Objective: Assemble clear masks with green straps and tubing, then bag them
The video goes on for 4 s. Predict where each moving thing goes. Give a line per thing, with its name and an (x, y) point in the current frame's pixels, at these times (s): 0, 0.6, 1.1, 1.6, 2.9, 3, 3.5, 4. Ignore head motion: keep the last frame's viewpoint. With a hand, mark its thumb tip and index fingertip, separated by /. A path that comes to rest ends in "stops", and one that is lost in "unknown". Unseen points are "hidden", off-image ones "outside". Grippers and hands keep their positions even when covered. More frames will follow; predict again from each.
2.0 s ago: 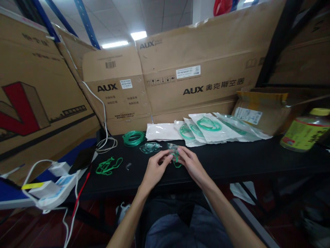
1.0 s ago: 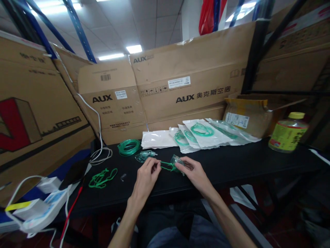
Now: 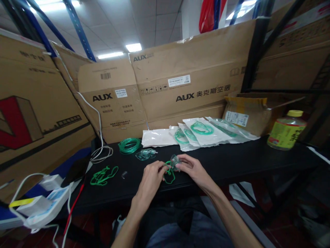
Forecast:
clear oxygen mask: (176, 162) (185, 156) (182, 157) (180, 157) (175, 161) (173, 161) (167, 165) (168, 164)
green elastic strap: (169, 174) (172, 179) (103, 156) (108, 171) (114, 167) stops
small metal nose clip: hidden hidden hidden hidden (172, 159) (170, 160) (165, 163) (165, 162)
left hand: (168, 166)/(170, 172) (169, 174)/(171, 180) (98, 149)/(100, 150) (108, 169)/(106, 165) (128, 159)/(128, 158) (143, 159)/(146, 163) (162, 159)/(167, 162) (164, 161)/(169, 161)
right hand: (176, 166)/(175, 160) (184, 154)/(185, 152) (180, 156)/(182, 154) (178, 158)/(179, 155) (174, 164)/(173, 156) (172, 164)/(171, 157) (168, 166)/(164, 158) (169, 162)/(166, 158)

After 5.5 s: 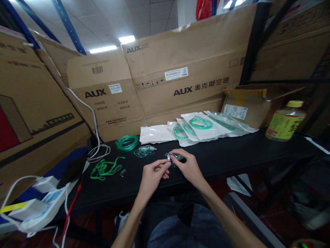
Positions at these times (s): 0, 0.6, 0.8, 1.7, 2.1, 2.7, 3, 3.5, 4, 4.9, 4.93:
clear oxygen mask: (174, 158) (173, 160) (174, 160) (170, 163) (171, 162) (171, 164) (172, 165) (170, 165) (170, 165) (170, 163) (170, 161)
small metal nose clip: (169, 157) (167, 159) (168, 160) (163, 163) (164, 162) (163, 164) (161, 162) hidden hidden hidden hidden
left hand: (170, 163)/(169, 163) (169, 163)/(169, 164) (169, 164)/(169, 164) (165, 167)/(165, 158) (165, 167)/(165, 157) (165, 167)/(165, 160) (164, 165)/(164, 158) (137, 172)/(135, 172) (122, 173)/(123, 162) (129, 155)/(129, 157) (133, 155)/(134, 159)
right hand: (171, 157)/(169, 156) (170, 158)/(167, 159) (171, 158)/(167, 159) (168, 163)/(165, 158) (169, 163)/(167, 159) (169, 163)/(166, 161) (169, 164)/(166, 162) (169, 165)/(166, 162) (169, 165)/(166, 161) (169, 163)/(167, 159) (169, 163)/(167, 158)

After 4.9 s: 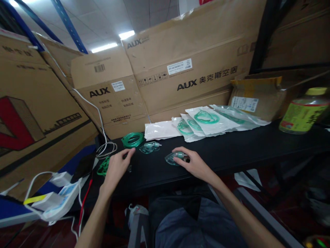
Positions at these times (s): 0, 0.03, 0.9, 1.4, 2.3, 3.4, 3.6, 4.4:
clear oxygen mask: (176, 158) (176, 157) (154, 138) (156, 143) stops
left hand: (135, 151)/(136, 153) (140, 151)/(141, 155) (152, 133)/(155, 137) (148, 141)/(152, 138) (152, 146)/(155, 141) (154, 143)/(156, 141) (153, 142)/(155, 141) (150, 143)/(154, 139)
right hand: (175, 159)/(173, 155) (175, 159)/(173, 154) (157, 136)/(158, 132) (161, 136)/(160, 135) (158, 141)/(159, 140) (158, 144)/(159, 142) stops

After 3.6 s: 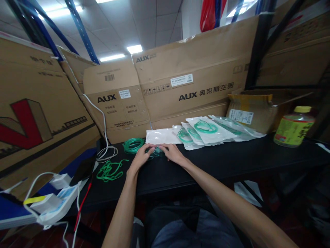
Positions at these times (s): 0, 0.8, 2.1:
right hand: (158, 150)/(159, 149) (157, 149)/(158, 148) (174, 132)/(175, 130)

